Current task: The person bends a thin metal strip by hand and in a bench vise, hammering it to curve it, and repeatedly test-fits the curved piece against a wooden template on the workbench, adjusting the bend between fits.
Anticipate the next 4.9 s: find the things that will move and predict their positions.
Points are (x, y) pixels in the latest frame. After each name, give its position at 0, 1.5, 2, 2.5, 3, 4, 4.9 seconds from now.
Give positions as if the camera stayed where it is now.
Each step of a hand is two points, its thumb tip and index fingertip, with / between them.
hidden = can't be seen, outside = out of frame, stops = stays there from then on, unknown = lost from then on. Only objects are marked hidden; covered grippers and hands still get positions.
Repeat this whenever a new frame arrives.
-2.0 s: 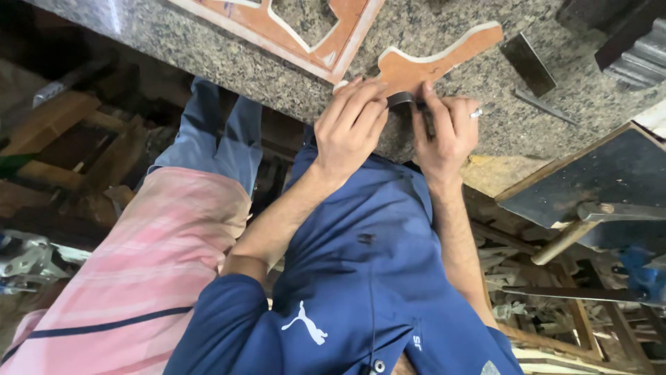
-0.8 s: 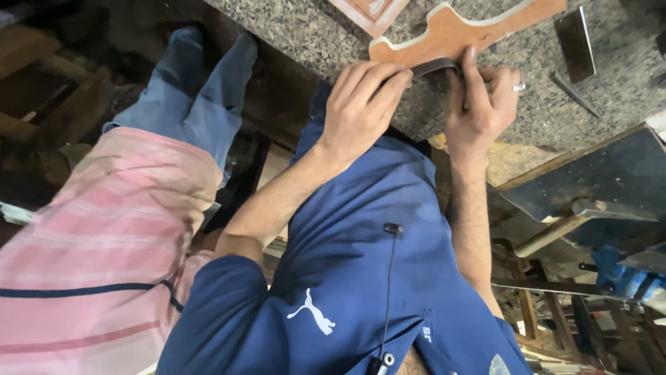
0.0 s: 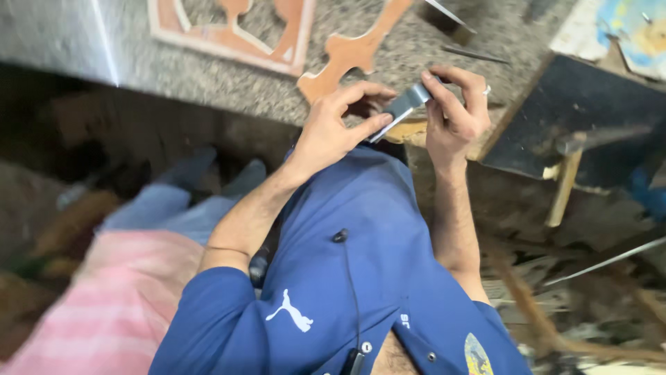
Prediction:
curved metal strip: (404, 105) hidden hidden hidden outside outside (655, 189)
long steel lever handle: (609, 259) (609, 259) (552, 252) (548, 239) (548, 232) (563, 225) (644, 247)
right hand: (431, 94)/(426, 73) (550, 247)/(576, 249) (523, 292)/(530, 300) (520, 268)/(525, 274) (524, 265)/(526, 272) (536, 254)/(544, 257) outside/(660, 183)

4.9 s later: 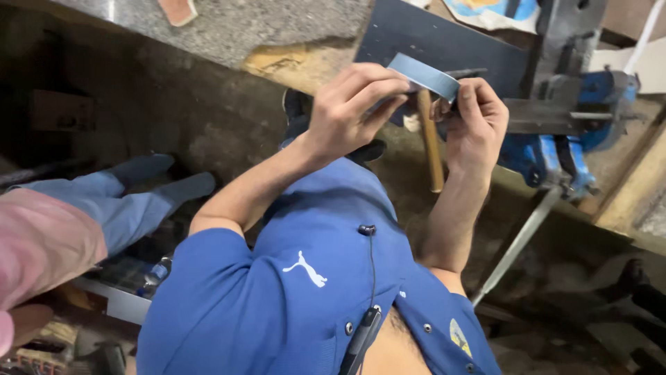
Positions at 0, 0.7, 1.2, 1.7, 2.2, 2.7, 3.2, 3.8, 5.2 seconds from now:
curved metal strip: (425, 76) (236, 33) (225, 17) (226, 24) (225, 24) (229, 23) (219, 13) stops
left hand: (402, 103)/(406, 88) (218, 47)/(213, 32) (210, 38)/(203, 18) (208, 44)/(202, 22) (207, 42)/(201, 24) (207, 42)/(205, 24) (208, 37)/(205, 22) (212, 42)/(209, 22) (216, 37)/(209, 17)
right hand: (467, 89)/(454, 94) (254, 40)/(250, 25) (251, 31)/(247, 17) (255, 36)/(239, 10) (254, 32)/(242, 12) (257, 31)/(247, 13) (348, 33)/(342, 11) outside unknown

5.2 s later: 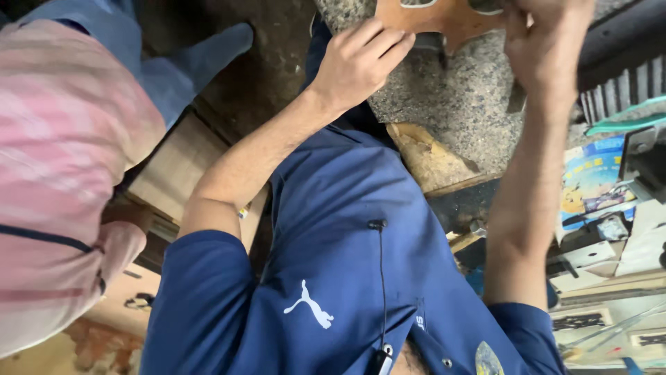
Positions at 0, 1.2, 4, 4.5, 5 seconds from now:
curved metal strip: (428, 42) (468, 279) hidden hidden hidden
long steel lever handle: (447, 310) (447, 310) (383, 259) (385, 252) (389, 249)
left hand: (392, 53)/(410, 36) (462, 276)/(477, 273) unknown

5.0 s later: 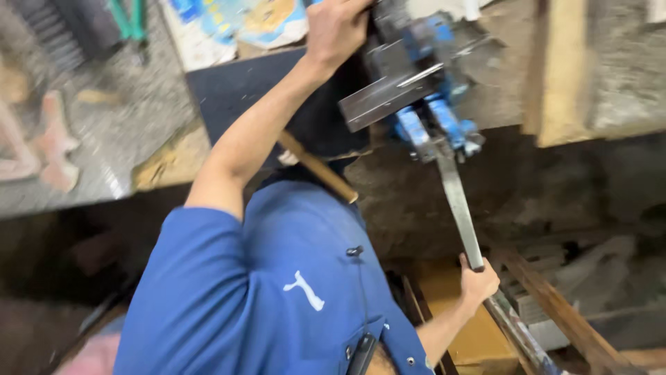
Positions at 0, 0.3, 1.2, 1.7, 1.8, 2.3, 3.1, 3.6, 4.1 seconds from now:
curved metal strip: hidden outside (228, 117) (98, 152) (94, 148) (102, 145) stops
long steel lever handle: (460, 211) (463, 187) (449, 178) stops
right hand: (466, 254)/(478, 261) (464, 233)/(484, 227) (244, 107)/(235, 101) (123, 138)/(115, 135) (121, 139)/(111, 137) (125, 133)/(107, 123) (125, 135)/(105, 128) (125, 134)/(106, 128) (116, 133)/(99, 128)

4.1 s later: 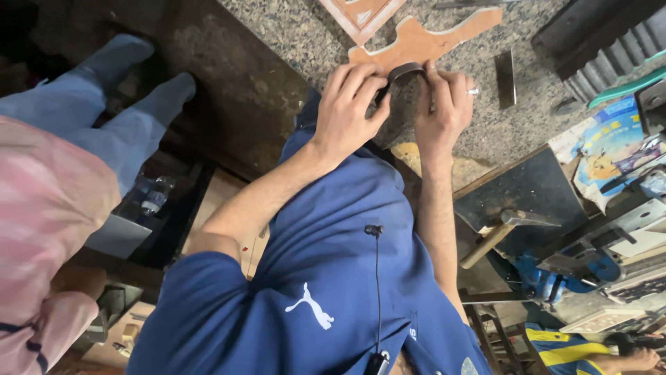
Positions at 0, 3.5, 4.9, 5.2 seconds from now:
curved metal strip: (405, 69) hidden (636, 256) (641, 301)
long steel lever handle: (489, 298) (420, 261) (449, 265) (489, 326)
right hand: (424, 78)/(429, 63) (409, 289)/(410, 294) (427, 283)/(433, 285) (533, 302)/(545, 307)

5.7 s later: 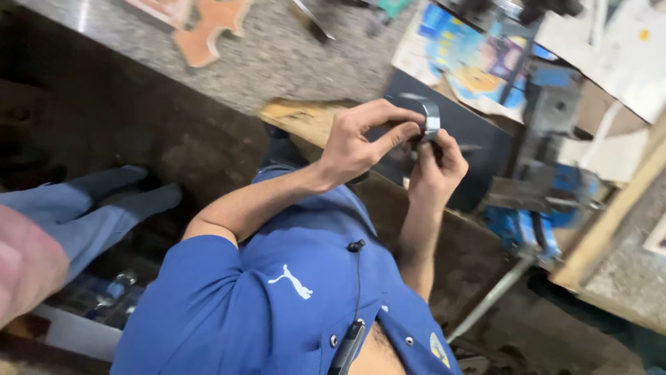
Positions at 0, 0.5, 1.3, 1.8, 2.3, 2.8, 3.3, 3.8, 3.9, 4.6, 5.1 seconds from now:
curved metal strip: (431, 118) (252, 69) (235, 43) (236, 45) (234, 45) (235, 41) (279, 64) (345, 106) (364, 120) (483, 291) (480, 284)
wooden-handled hammer: (423, 194) (423, 194) (423, 194) (423, 194) (423, 194) (423, 194) (423, 194) (423, 188) (423, 181) (406, 320) (424, 330)
left hand: (411, 131)/(415, 112) (237, 76)/(233, 60) (232, 64)/(220, 48) (233, 64)/(213, 45) (228, 59)/(208, 42) (227, 59)/(212, 41) (267, 73)/(276, 72) (323, 109)/(330, 106) (341, 123)/(347, 121) (467, 287)/(470, 282) (470, 284)/(468, 277)
right hand: (425, 144)/(431, 132) (291, 74)/(282, 67) (263, 48)/(254, 26) (264, 50)/(253, 29) (263, 48)/(252, 31) (267, 51)/(255, 35) (297, 68)/(292, 46) (412, 192)/(436, 193) (411, 190)/(432, 190) (394, 310)/(398, 311) (415, 320)/(411, 322)

